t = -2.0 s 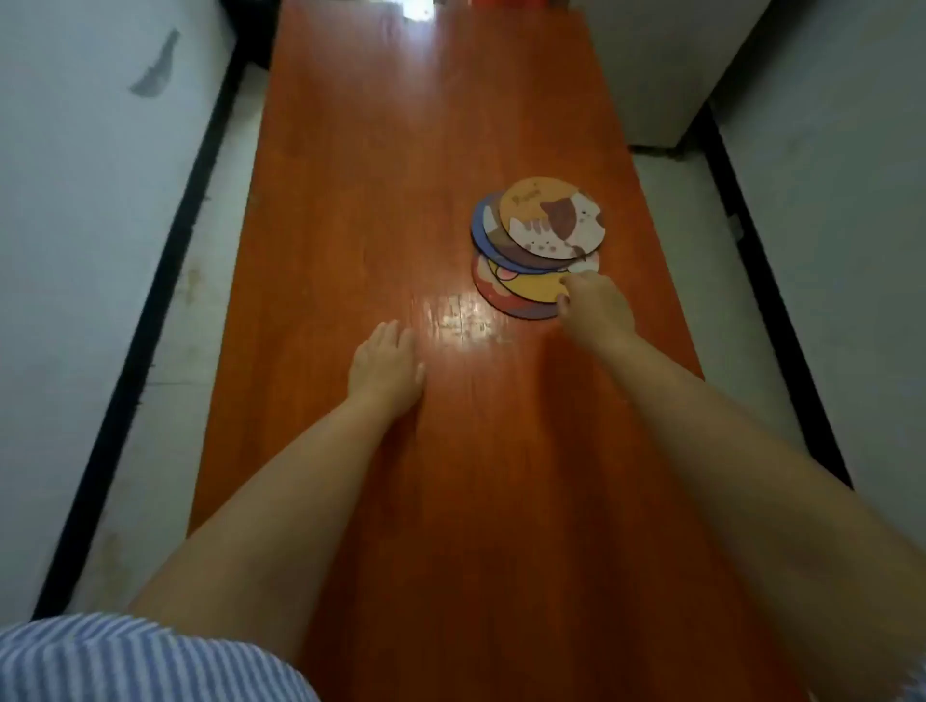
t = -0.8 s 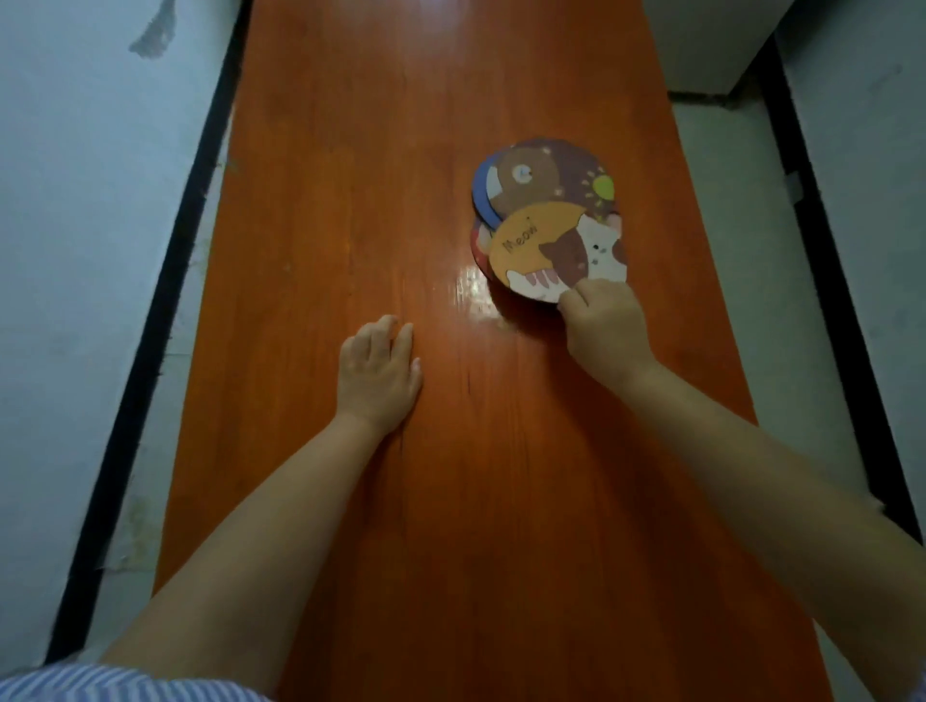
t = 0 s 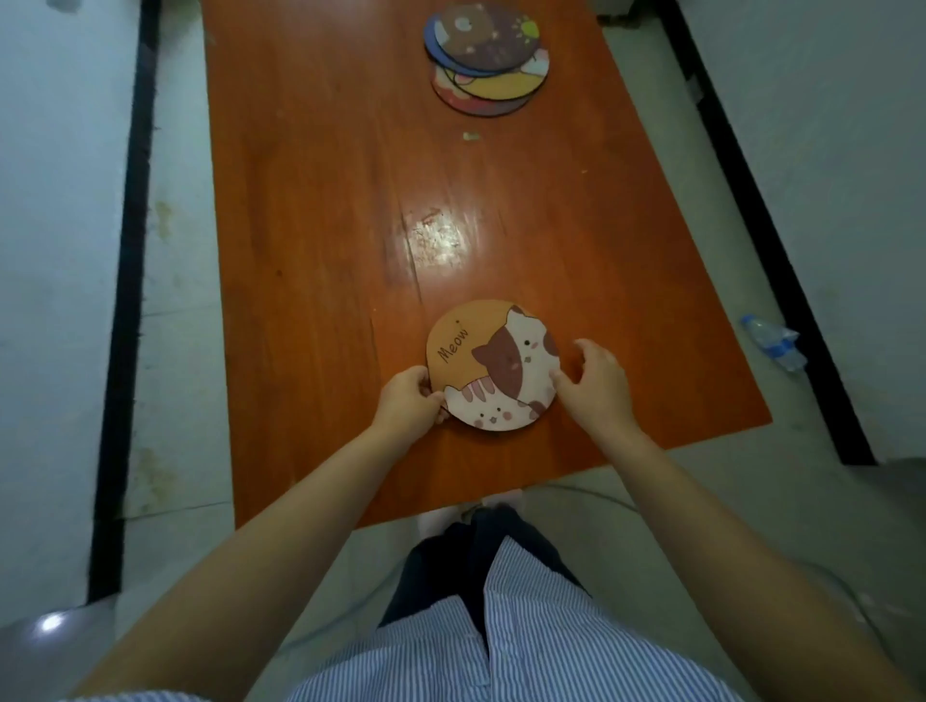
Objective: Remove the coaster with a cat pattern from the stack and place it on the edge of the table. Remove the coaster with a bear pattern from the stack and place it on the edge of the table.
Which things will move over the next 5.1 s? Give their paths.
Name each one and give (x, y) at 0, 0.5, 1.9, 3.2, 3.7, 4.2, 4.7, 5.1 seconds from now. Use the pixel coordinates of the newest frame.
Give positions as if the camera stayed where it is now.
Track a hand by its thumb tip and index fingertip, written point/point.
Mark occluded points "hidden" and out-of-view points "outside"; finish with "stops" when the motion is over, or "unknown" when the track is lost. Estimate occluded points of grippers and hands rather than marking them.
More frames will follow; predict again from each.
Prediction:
orange cat coaster: (493, 365) (511, 388) (507, 370) stops
brown bear coaster: (486, 36) (486, 36) (486, 36) (486, 36) (482, 28) (473, 15) (329, 126) (313, 145)
left hand: (435, 392)/(442, 387) (445, 392)/(439, 382) (336, 376)/(336, 372) (226, 42)/(239, 45) (331, 37)/(355, 29) (330, 39)/(355, 33) (318, 103)/(341, 87) (295, 107)/(308, 121)
right hand: (551, 367)/(572, 341) (567, 376)/(575, 385) (474, 350)/(484, 336) (364, 53)/(384, 72) (446, 40)/(468, 43) (450, 50)/(455, 47) (273, 163)/(273, 156) (333, 181)/(365, 204)

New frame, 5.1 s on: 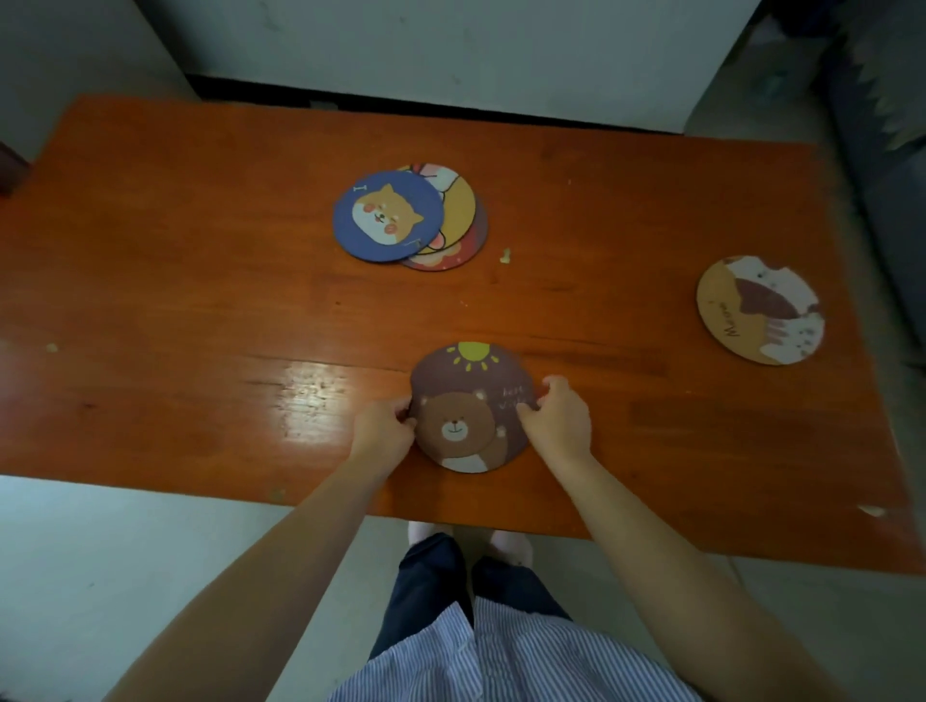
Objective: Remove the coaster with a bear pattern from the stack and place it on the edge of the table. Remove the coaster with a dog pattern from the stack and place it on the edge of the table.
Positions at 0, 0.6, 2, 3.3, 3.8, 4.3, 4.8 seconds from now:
brown bear coaster: (473, 407) (528, 433) (512, 430) stops
blue dog coaster: (388, 216) (388, 216) (388, 216) (248, 324) (251, 349) (213, 385) (212, 394)
left hand: (408, 417)/(422, 410) (462, 426)/(465, 415) (207, 336)/(208, 332) (153, 296)/(169, 316) (201, 339)/(197, 336) (170, 371)/(140, 375) (171, 379)/(149, 388)
right hand: (521, 399)/(546, 377) (594, 428)/(597, 431) (379, 282)/(386, 273) (281, 376)/(272, 367) (301, 335)/(327, 316) (290, 355)/(300, 351) (289, 368)/(309, 350)

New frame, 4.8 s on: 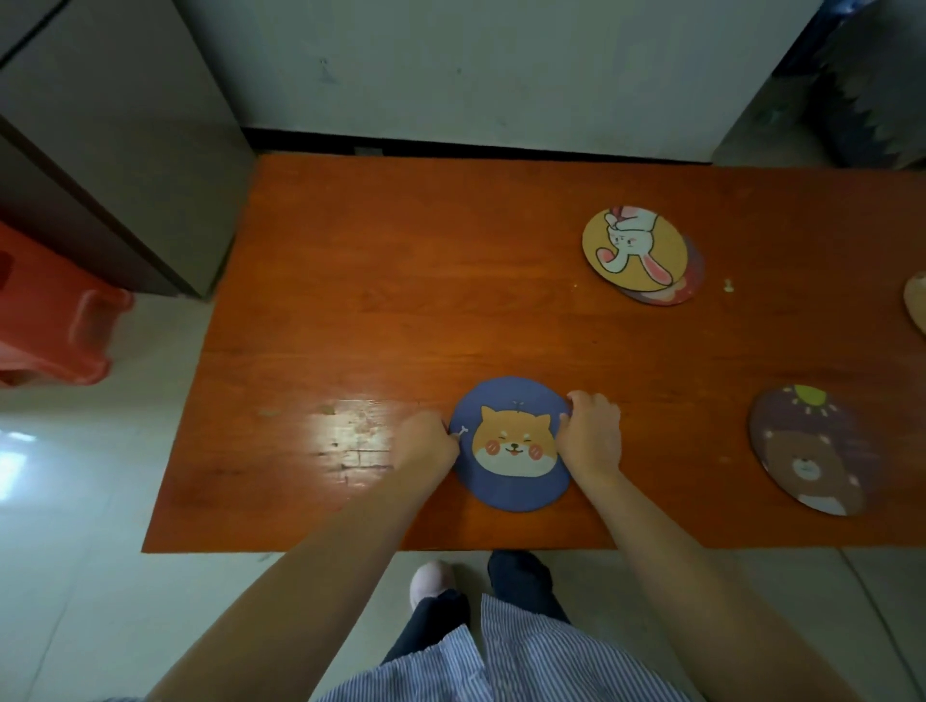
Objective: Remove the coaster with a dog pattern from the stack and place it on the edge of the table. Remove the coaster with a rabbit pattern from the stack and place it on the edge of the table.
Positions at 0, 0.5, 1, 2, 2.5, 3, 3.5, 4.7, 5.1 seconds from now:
yellow rabbit coaster: (634, 248) (634, 248) (634, 248) (634, 248) (634, 248) (634, 248) (637, 248) (345, 293) (322, 302)
left hand: (449, 432)/(445, 443) (275, 449)/(268, 449) outside (91, 126)/(111, 127) (348, 121)/(366, 128) (461, 214)/(485, 208) (470, 215)/(491, 212) (367, 252)/(375, 259) (350, 260)/(359, 268)
right hand: (567, 409)/(573, 391) (408, 387)/(409, 384) (77, 358)/(88, 348) (177, 129)/(190, 127) (375, 178)/(394, 186) (500, 251)/(519, 262) (598, 252)/(598, 257) (339, 338)/(356, 345) (319, 356)/(336, 358)

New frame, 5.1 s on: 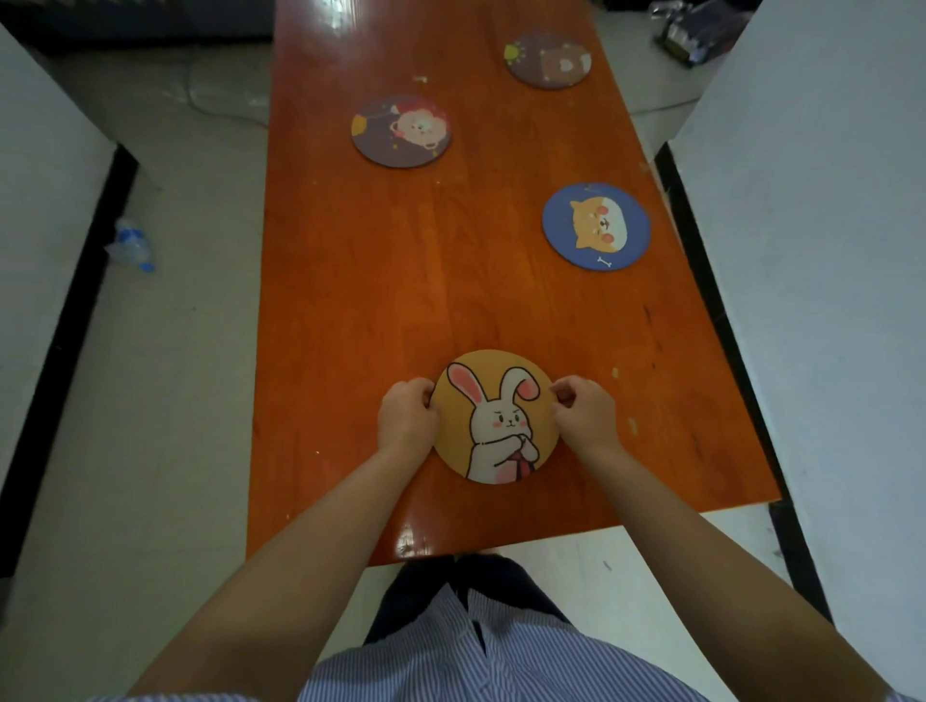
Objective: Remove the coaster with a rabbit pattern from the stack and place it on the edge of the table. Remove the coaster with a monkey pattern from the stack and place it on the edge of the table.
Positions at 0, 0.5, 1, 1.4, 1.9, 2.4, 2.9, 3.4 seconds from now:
purple monkey coaster: (401, 130) (401, 130) (401, 130) (401, 130) (401, 130) (384, 109) (391, 113) (331, 116)
left hand: (431, 400)/(434, 393) (452, 404)/(449, 395) (380, 381)/(378, 373) (255, 343)/(274, 329) (247, 258)/(262, 253) (317, 122)/(331, 123) (341, 103)/(358, 111) (347, 126)/(346, 126)
right hand: (560, 402)/(551, 390) (575, 406)/(568, 393) (489, 376)/(498, 368) (328, 328)/(351, 307) (352, 285)/(364, 307) (390, 150)/(430, 166) (401, 162)/(403, 175) (334, 182)/(308, 171)

